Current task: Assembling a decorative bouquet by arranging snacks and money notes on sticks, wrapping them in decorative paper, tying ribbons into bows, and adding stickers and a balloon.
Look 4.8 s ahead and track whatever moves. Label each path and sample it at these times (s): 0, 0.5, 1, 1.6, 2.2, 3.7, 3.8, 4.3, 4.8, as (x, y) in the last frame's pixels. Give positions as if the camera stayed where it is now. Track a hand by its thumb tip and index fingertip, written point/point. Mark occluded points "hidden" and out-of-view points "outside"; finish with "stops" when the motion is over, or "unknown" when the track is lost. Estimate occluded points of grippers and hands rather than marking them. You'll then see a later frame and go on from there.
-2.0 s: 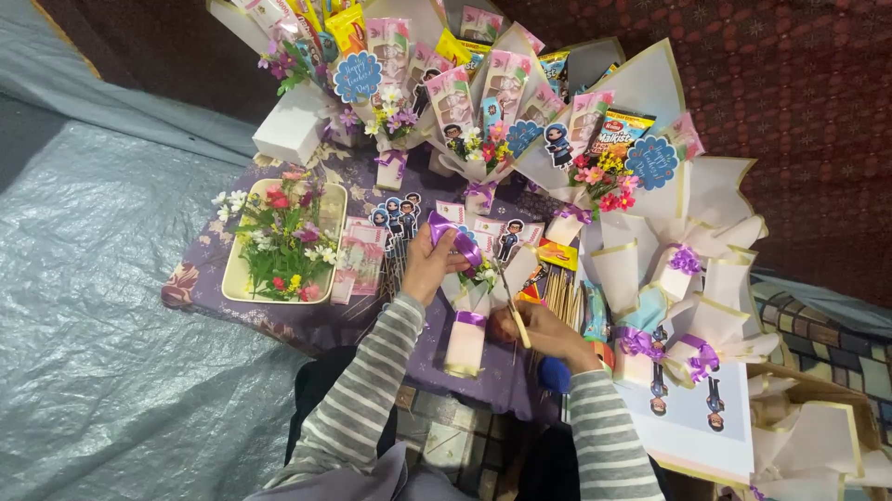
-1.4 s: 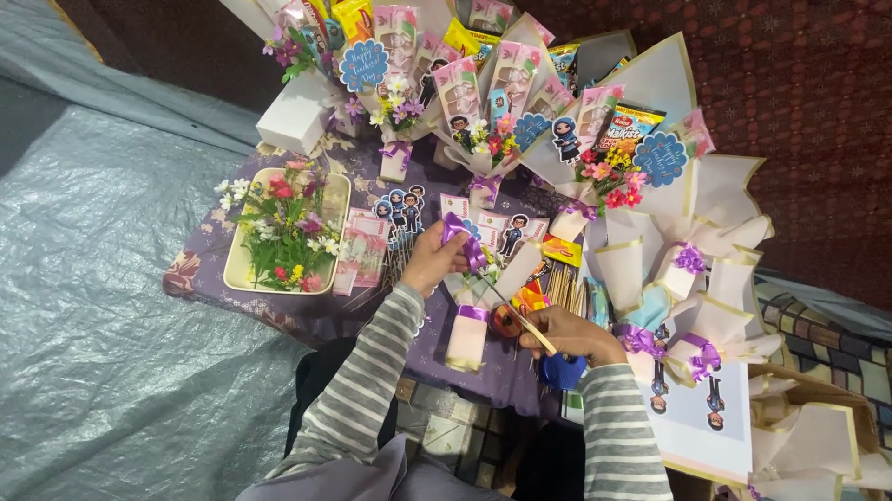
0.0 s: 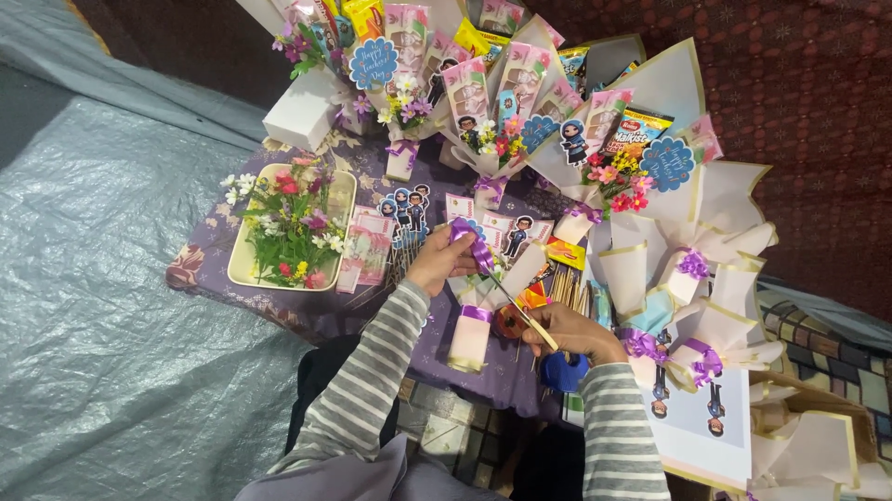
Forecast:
gold-handled scissors: (523, 313) (522, 312) (522, 312) (568, 308) (566, 301) hidden (586, 300) stops
purple ribbon bow: (474, 242) (475, 244) (474, 244) (477, 243) (500, 252) (514, 298) (504, 306) (483, 316) (479, 320)
left hand: (472, 234)/(470, 232) (475, 238)/(473, 238) (472, 237)/(470, 237) (482, 239)/(476, 233) (505, 255)/(513, 249) (486, 276)/(489, 284) (466, 285)/(466, 292) (473, 291)/(458, 300) (481, 307)/(466, 306)
right hand: (519, 339)/(538, 344) (519, 339)/(542, 346) (518, 341)/(543, 349) (570, 327)/(580, 323) (592, 310)/(598, 314) (529, 289)/(529, 283) (518, 299)/(521, 292) (490, 309)/(490, 309) (487, 312)/(488, 311)

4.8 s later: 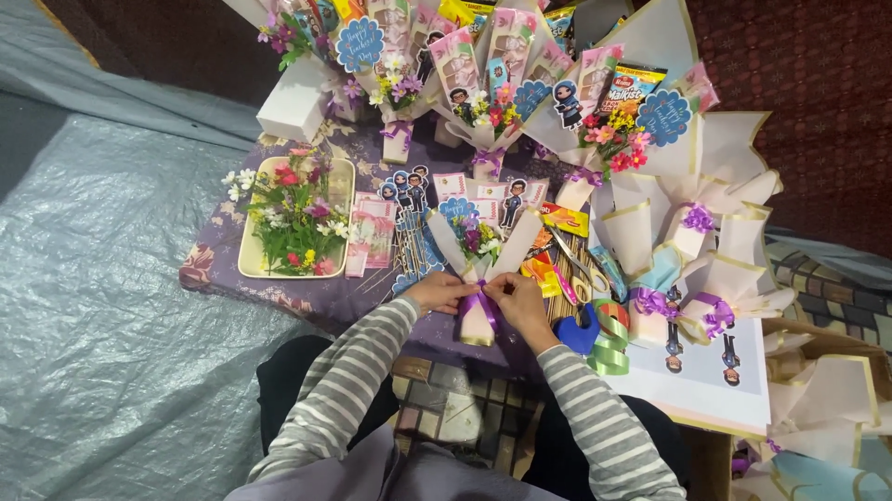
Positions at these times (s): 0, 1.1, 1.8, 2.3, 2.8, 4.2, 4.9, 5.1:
purple ribbon bow: (479, 299) (486, 290) (497, 282) (495, 272) (501, 270) (463, 274) (457, 282) (458, 280)
money bouquet with boy figure and blue tag: (482, 246) (498, 220) (507, 206) (513, 195) (518, 187) (478, 182) stops
blue tape dispenser: (577, 331) (577, 331) (577, 331) (577, 331) (573, 335) (511, 260) (504, 278) (506, 277)
left hand: (479, 287)/(466, 287) (488, 280)/(480, 264) (502, 272)/(492, 256) (502, 263)/(491, 246) (504, 259)/(501, 236) (462, 264)/(470, 231) (456, 269)/(466, 237) (456, 269)/(467, 236)
right hand: (487, 291)/(488, 290) (499, 275)/(522, 264) (503, 261)/(535, 250) (601, 258)/(598, 253) (575, 322)/(584, 313) (529, 246)/(512, 239) (509, 266)/(513, 278) (513, 263)/(521, 276)

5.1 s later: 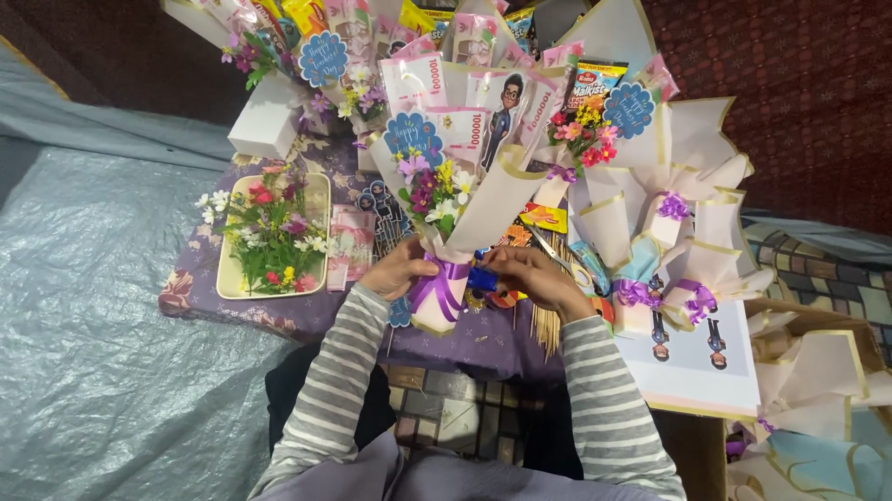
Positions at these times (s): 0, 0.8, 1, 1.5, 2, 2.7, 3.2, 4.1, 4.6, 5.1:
purple ribbon bow: (439, 285) (426, 269) (428, 268) (450, 265) (460, 264) (465, 277) (464, 275) (468, 271) (472, 274) (477, 271)
money bouquet with boy figure and blue tag: (449, 192) (425, 177) (424, 175) (444, 182) (456, 187) (488, 208) (486, 205) (485, 189) stops
blue tape dispenser: (482, 278) (479, 262) (480, 259) (492, 263) (493, 265) hidden hidden hidden hidden hidden
left hand: (436, 274)/(446, 241) (417, 254)/(432, 219) (416, 252)/(431, 220) (441, 249)/(450, 234) (458, 250)/(457, 234) (479, 271)/(465, 257) (479, 271)/(463, 258) (475, 260)/(464, 246) (478, 263)/(467, 244) (473, 248)/(474, 239)
right hand: (492, 264)/(501, 276) (515, 269)/(522, 276) (512, 269)/(525, 276) (492, 268)/(524, 244) (509, 262)/(524, 247) (475, 268)/(475, 247) (476, 261)/(485, 246) (482, 245)/(524, 231) (473, 251)/(521, 224) (483, 250)/(530, 218)

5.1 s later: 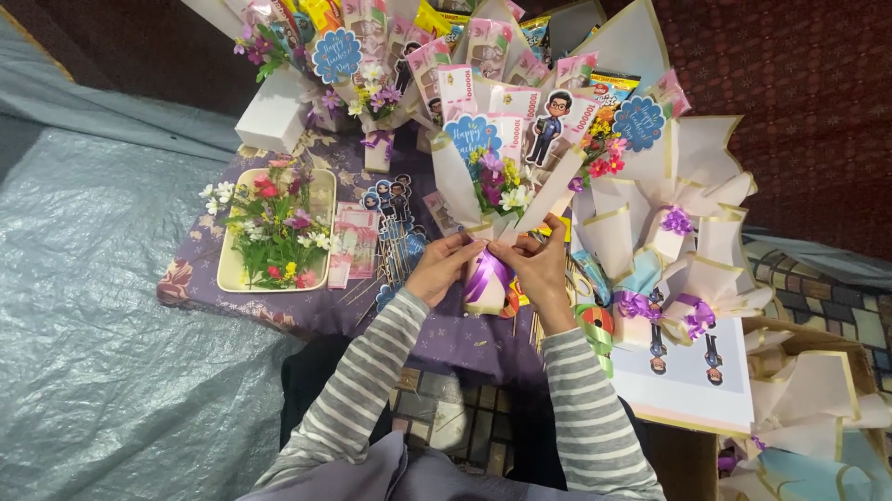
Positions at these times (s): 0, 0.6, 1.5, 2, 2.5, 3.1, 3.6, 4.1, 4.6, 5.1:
purple ribbon bow: (486, 269) (488, 265) (493, 270) (494, 266) (488, 262) (483, 248) (481, 250) (486, 256) stops
money bouquet with boy figure and blue tag: (500, 184) (497, 183) (510, 185) (497, 179) (457, 177) (448, 168) (458, 163) (487, 173) (501, 171) (514, 172)
left hand: (484, 246)/(484, 237) (487, 252)/(482, 239) (490, 249)/(488, 240) (486, 245)/(486, 242) (490, 239)/(480, 246) (467, 227)/(466, 235) (469, 242)/(467, 234) (478, 254)/(475, 242) (484, 252)/(482, 242) (485, 252)/(476, 242)
right hand: (494, 248)/(542, 218) (507, 241)/(543, 214) (497, 249)/(546, 213) (512, 250)/(550, 208) (521, 236)/(532, 206) (497, 265)/(520, 216) (506, 251)/(503, 234) (515, 243)/(505, 247) (495, 250)/(507, 241) (502, 241)/(502, 245)

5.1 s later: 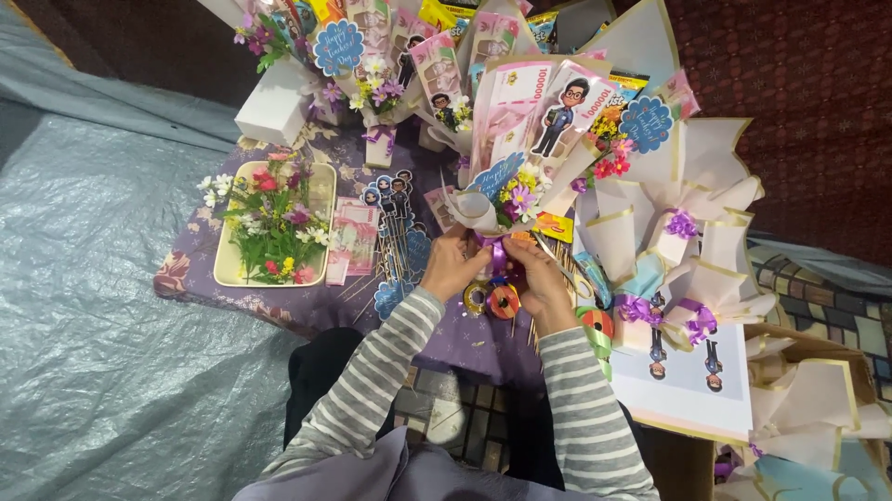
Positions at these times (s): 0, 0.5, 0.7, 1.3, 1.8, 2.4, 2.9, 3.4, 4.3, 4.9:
purple ribbon bow: (495, 255) (495, 257) (502, 260) (499, 258) (503, 253) (524, 262) (495, 244) (494, 247) stops
money bouquet with boy figure and blue tag: (520, 170) (519, 170) (528, 175) (525, 174) (505, 169) (486, 165) (490, 163) (495, 164) stops

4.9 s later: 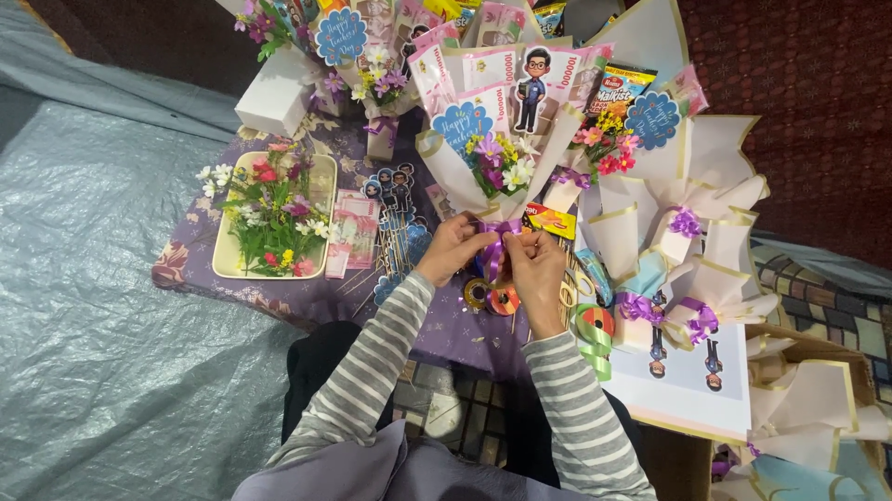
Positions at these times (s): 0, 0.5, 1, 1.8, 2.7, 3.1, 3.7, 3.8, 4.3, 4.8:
left hand: (495, 237)/(491, 224) (496, 229)/(487, 221) (498, 235)/(493, 224) (500, 234)/(497, 226) (480, 222)/(482, 219) (487, 228)/(483, 231) (498, 241)/(491, 222) (494, 235)/(485, 223) (479, 228)/(470, 222) (481, 228)/(476, 229)
right hand: (510, 236)/(513, 243) (524, 230)/(528, 237) (509, 233)/(523, 224) (504, 231)/(516, 224) (509, 229)/(527, 219) (516, 234)/(521, 222) (509, 235)/(521, 223) (503, 236)/(516, 224) (500, 237)/(523, 216) (506, 230)/(531, 214)

